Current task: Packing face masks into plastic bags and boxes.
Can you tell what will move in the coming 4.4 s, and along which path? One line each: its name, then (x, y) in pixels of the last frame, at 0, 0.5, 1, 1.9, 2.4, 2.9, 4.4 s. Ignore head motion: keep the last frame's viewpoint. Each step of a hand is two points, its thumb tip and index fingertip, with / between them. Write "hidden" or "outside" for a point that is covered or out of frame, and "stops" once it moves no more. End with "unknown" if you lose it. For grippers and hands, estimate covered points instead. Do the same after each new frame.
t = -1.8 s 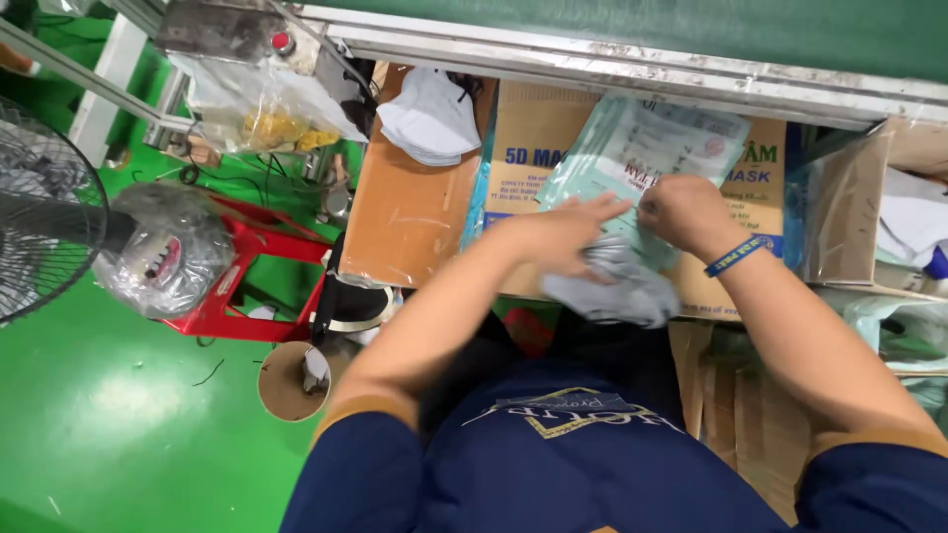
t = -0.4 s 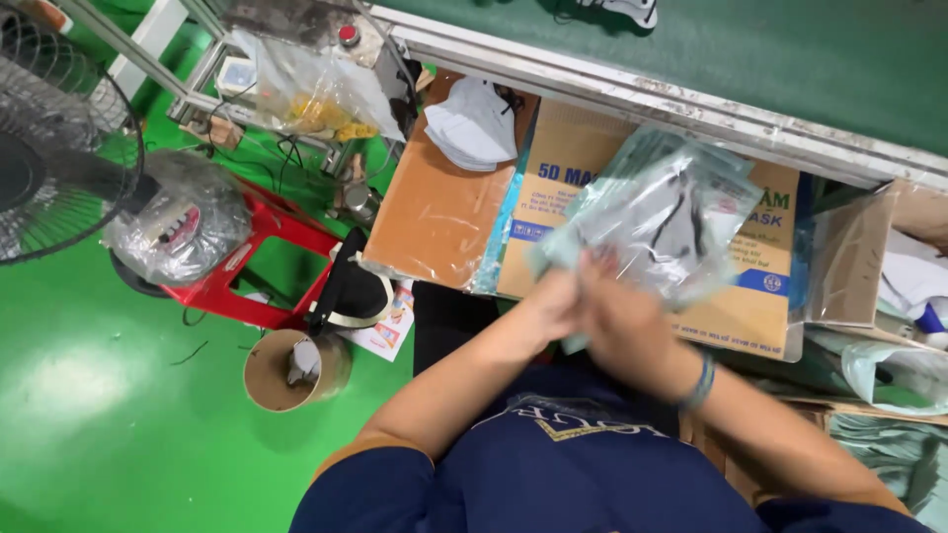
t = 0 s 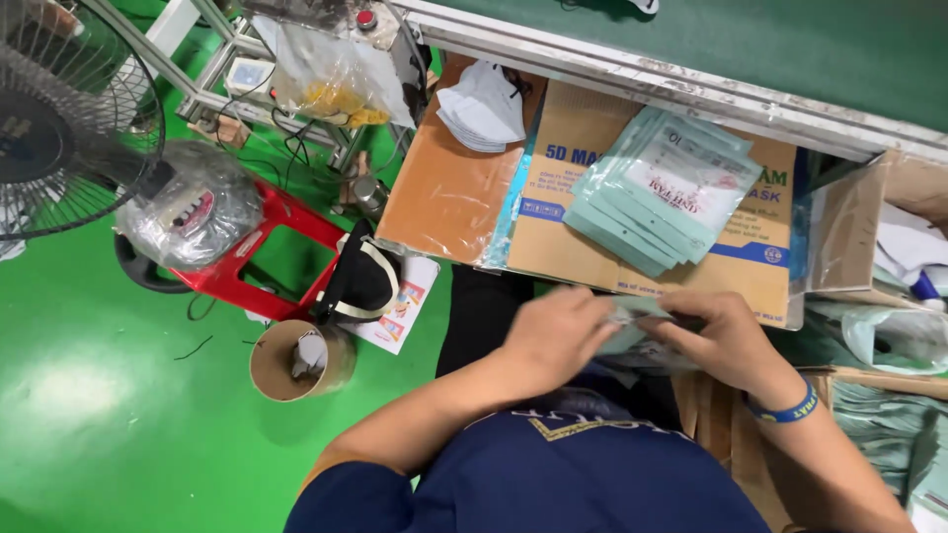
stack of grey face masks: (640, 349) (642, 369) (896, 51) stops
mint-green plastic mask bag: (637, 332) (646, 356) (902, 26) stops
stack of grey face masks: hidden hidden outside (587, 138) (470, 244) (485, 264) (629, 255)
left hand: (618, 337)/(613, 324) (607, 319)/(598, 309) (598, 62)/(611, 3) (551, 167)/(530, 63) (463, 277)/(457, 211) (481, 270)/(468, 223) (603, 256)/(618, 237)
right hand: (651, 338)/(640, 317) (687, 319)/(679, 308) (932, 117)/outside (587, 194)/(595, 169) (486, 268)/(487, 237) (503, 275)/(497, 240) (690, 228)/(671, 215)

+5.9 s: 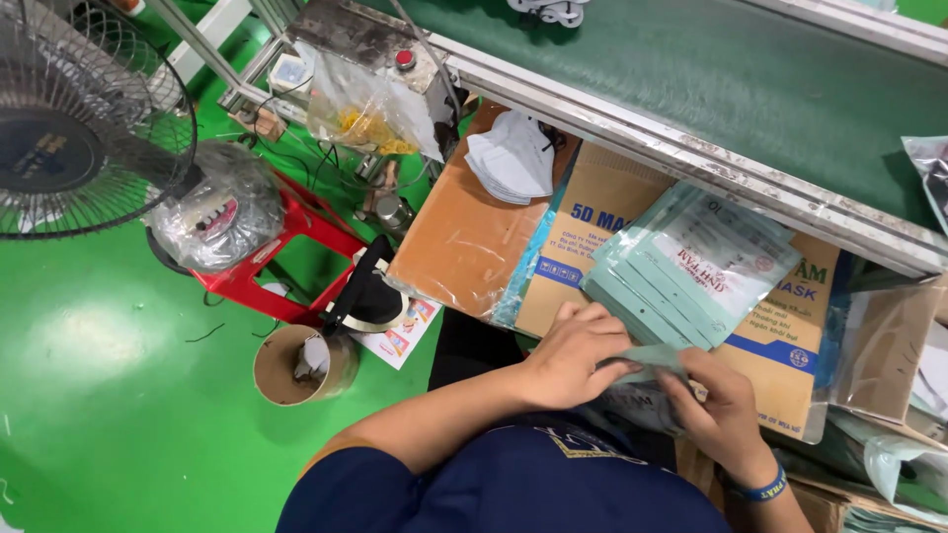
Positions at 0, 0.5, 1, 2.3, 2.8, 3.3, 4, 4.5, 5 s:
stack of grey face masks: (640, 406) (662, 389) (945, 177) stops
mint-green plastic mask bag: (644, 385) (669, 375) (940, 180) stops
stack of grey face masks: hidden (607, 5) outside (487, 279) (494, 284) (530, 313) (633, 355) (655, 290) (646, 261)
mint-green plastic mask bag: (704, 259) (704, 259) (704, 259) (704, 259) (704, 259) (704, 259) (698, 258) (753, 297) (670, 266)
left hand: (630, 375)/(634, 359) (631, 358)/(615, 343) (643, 65)/(672, 22) (486, 301)/(492, 251) (494, 300)/(498, 246) (496, 345)/(501, 317) (600, 345)/(622, 334) (616, 279)/(635, 265) (610, 292)/(621, 277)
right hand: (664, 378)/(660, 362) (716, 355)/(712, 347) outside (508, 301)/(509, 263) (528, 278)/(526, 258) (538, 325)/(537, 305) (682, 284)/(689, 269) (711, 277)/(701, 261) (602, 317)/(611, 281)

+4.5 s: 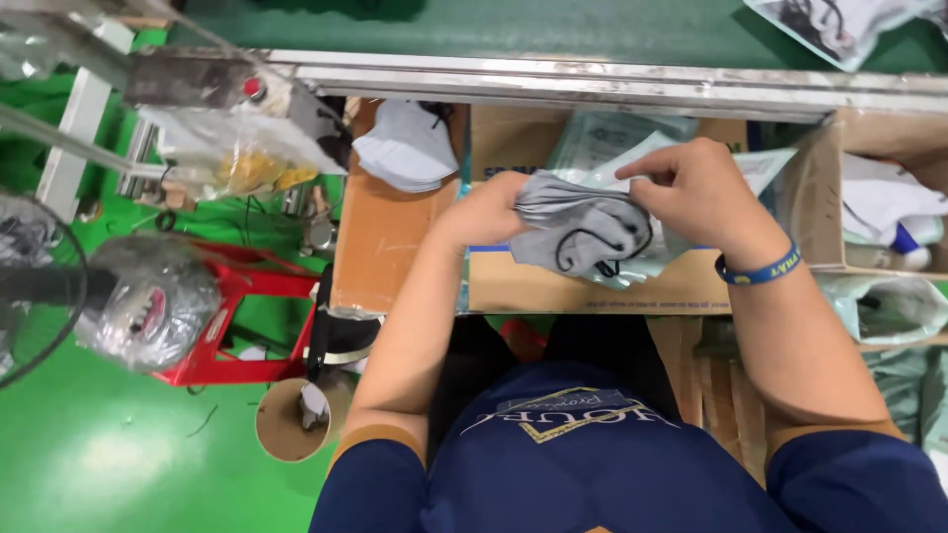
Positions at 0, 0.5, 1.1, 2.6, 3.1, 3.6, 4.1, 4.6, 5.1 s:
stack of grey face masks: (585, 225) (574, 195) (606, 382) (841, 152) (945, 147) stops
mint-green plastic mask bag: (681, 192) (601, 189) (607, 352) (835, 152) outside stops
left hand: (550, 225)/(564, 204) (553, 238)/(559, 218) (573, 368)/(584, 346) (721, 24)/(720, 17) outside outside outside outside outside
right hand: (636, 189)/(622, 177) (550, 269)/(544, 231) (611, 349)/(599, 328) (942, 123)/outside (686, 338)/(673, 315) (739, 266)/(738, 250) (730, 253)/(726, 240) (707, 254)/(704, 237) (730, 236)/(723, 226)

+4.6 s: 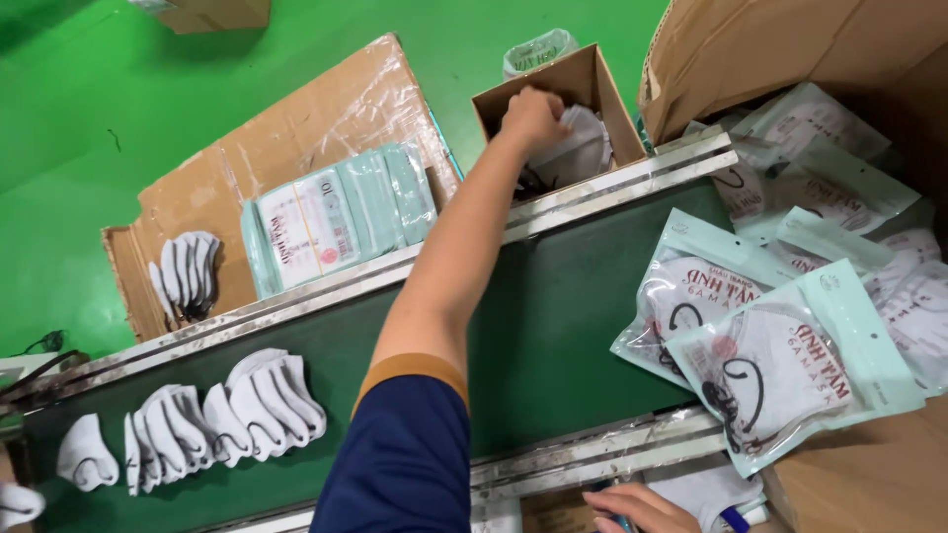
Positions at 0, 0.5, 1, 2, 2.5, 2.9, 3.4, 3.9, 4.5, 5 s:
grey face mask with black ear loops: hidden (566, 66) (582, 145) (553, 62) (549, 375) outside outside outside (305, 459) hidden
stack of pale grey face masks: outside outside outside outside outside outside outside outside (318, 493) outside
left hand: (564, 133)/(557, 115) (567, 49)/(557, 38) (548, 120)/(550, 118) (523, 59)/(504, 65) (496, 339)/(490, 334) outside outside outside (316, 490)/(274, 469) outside
right hand: (600, 517)/(593, 495) (611, 508)/(603, 490) (605, 503)/(601, 485) (596, 513)/(591, 488) (656, 483)/(606, 395) (440, 532)/(432, 516) outside outside (331, 489)/(352, 454) outside

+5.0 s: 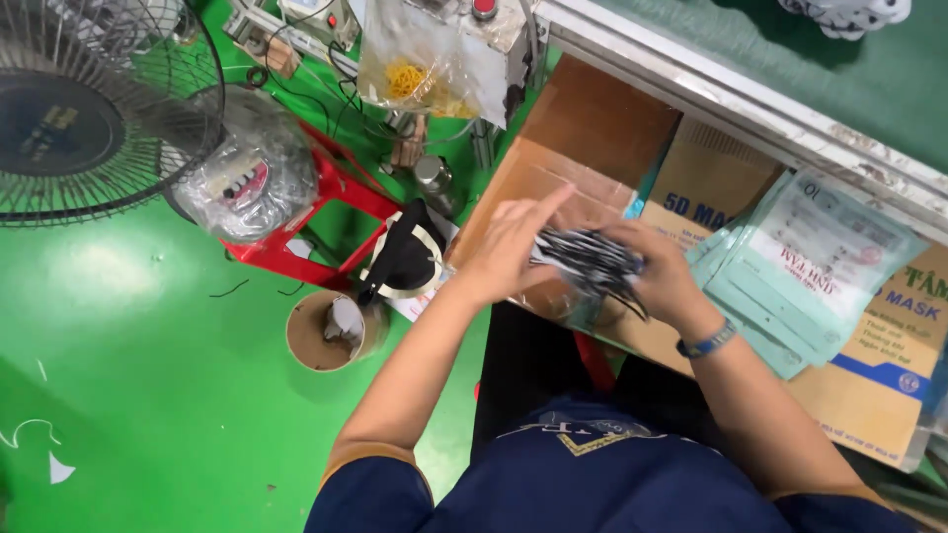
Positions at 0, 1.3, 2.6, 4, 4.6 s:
stack of pale grey face masks: (588, 262) (701, 355) (749, 288) (765, 401) outside
mint-green plastic mask bag: (822, 266) (771, 245) (729, 294) (761, 373) outside
left hand: (559, 266)/(566, 189) (682, 360)/(711, 308) (719, 342)/(743, 330) (836, 408)/(843, 396) (880, 84)/outside
right hand: (586, 267)/(604, 217) (748, 293)/(756, 285) (719, 377)/(736, 323) (900, 413)/(894, 396) outside

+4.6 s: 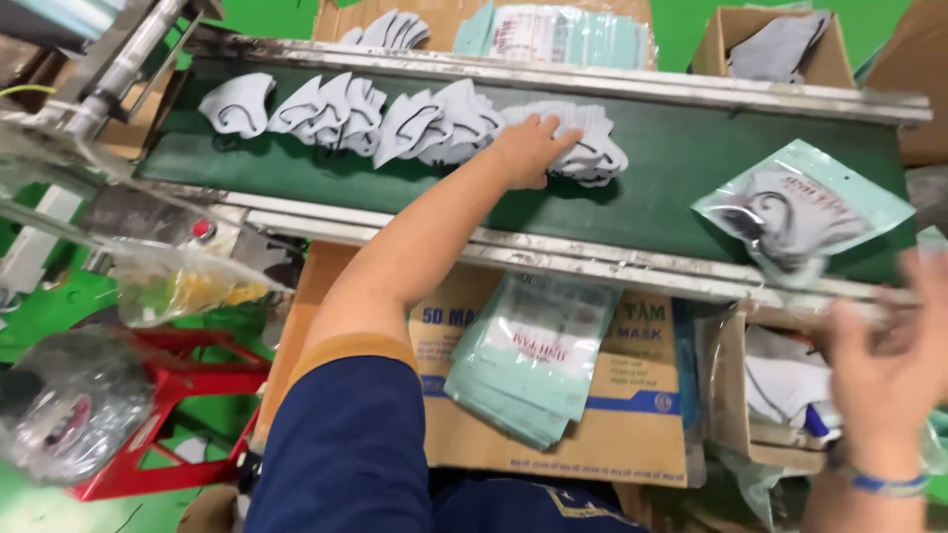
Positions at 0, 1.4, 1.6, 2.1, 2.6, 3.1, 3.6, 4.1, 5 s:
stack of grey face masks: (570, 141) (416, 468) (381, 432) (368, 386) (423, 360) (398, 420) (507, 447) (494, 440) (516, 349)
mint-green plastic mask bag: (541, 343) (541, 343) (541, 343) (541, 343) (541, 343) (526, 334) (535, 332) (524, 335) (517, 348)
left hand: (536, 180)/(582, 136) (409, 437)/(429, 409) (382, 425)/(405, 395) (374, 420)/(354, 349) (331, 467)/(343, 360) (388, 423)/(408, 385) (481, 432)/(520, 394) (483, 434)/(502, 396) (485, 382)/(495, 352)
right hand: (832, 305)/(880, 275) (427, 455)/(440, 440) (382, 412)/(395, 383) (389, 409)/(384, 377) (419, 412)/(414, 392) (534, 384)/(540, 377) (520, 351)/(507, 337) (511, 329)/(496, 317) (483, 422)/(477, 399)

